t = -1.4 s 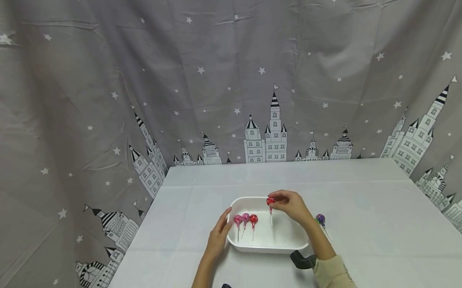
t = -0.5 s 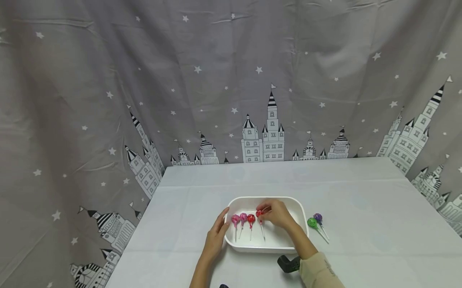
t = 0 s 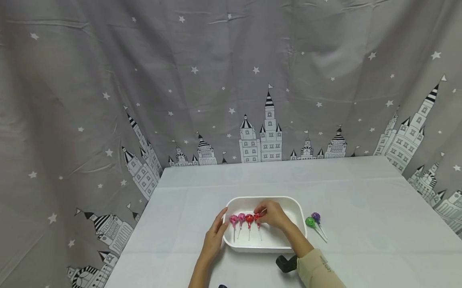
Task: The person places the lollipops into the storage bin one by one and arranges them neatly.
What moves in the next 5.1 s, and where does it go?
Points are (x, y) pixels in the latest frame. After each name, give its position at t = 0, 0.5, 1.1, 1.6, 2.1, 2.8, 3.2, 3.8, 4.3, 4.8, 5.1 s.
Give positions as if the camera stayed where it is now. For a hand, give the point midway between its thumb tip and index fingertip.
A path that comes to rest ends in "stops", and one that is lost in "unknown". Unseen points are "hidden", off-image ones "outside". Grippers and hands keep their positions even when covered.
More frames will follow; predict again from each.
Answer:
right hand: (247, 217) (247, 217) (247, 217) (249, 215) (256, 208) (305, 197) (311, 206) (307, 214) stops

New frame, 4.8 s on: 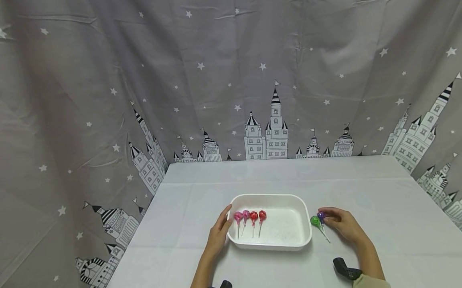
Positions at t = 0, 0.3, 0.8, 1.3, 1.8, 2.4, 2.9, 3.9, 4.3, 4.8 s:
purple lollipop: (321, 218) (321, 218) (321, 218) (324, 218) (327, 209) (311, 197) (300, 198) (271, 207) (270, 213) (271, 216)
right hand: (312, 214) (312, 214) (312, 214) (315, 214) (318, 205) (302, 195) (291, 194) (262, 204) (262, 210) (263, 213)

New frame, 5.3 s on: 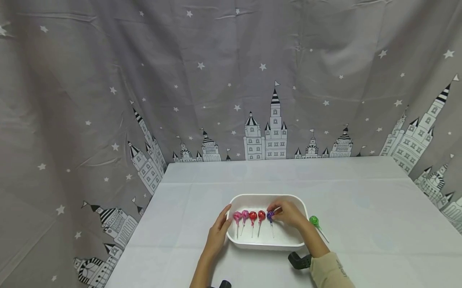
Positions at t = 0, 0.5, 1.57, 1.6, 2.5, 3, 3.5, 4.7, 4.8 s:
green lollipop: (315, 222) (315, 222) (315, 222) (315, 222) (315, 222) (315, 222) (315, 222) (313, 195) (308, 193)
right hand: (262, 214) (261, 214) (269, 202) (270, 201) (308, 204) (304, 218) (304, 221) (303, 193) (298, 191)

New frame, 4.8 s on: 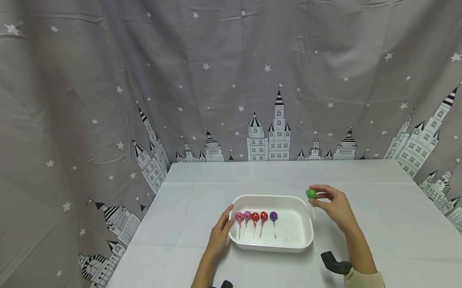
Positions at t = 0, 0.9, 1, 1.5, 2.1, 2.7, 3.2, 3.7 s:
green lollipop: (311, 195) (283, 204) (283, 206) (281, 212) (282, 216) stops
right hand: (301, 193) (273, 203) (272, 204) (271, 210) (272, 215) stops

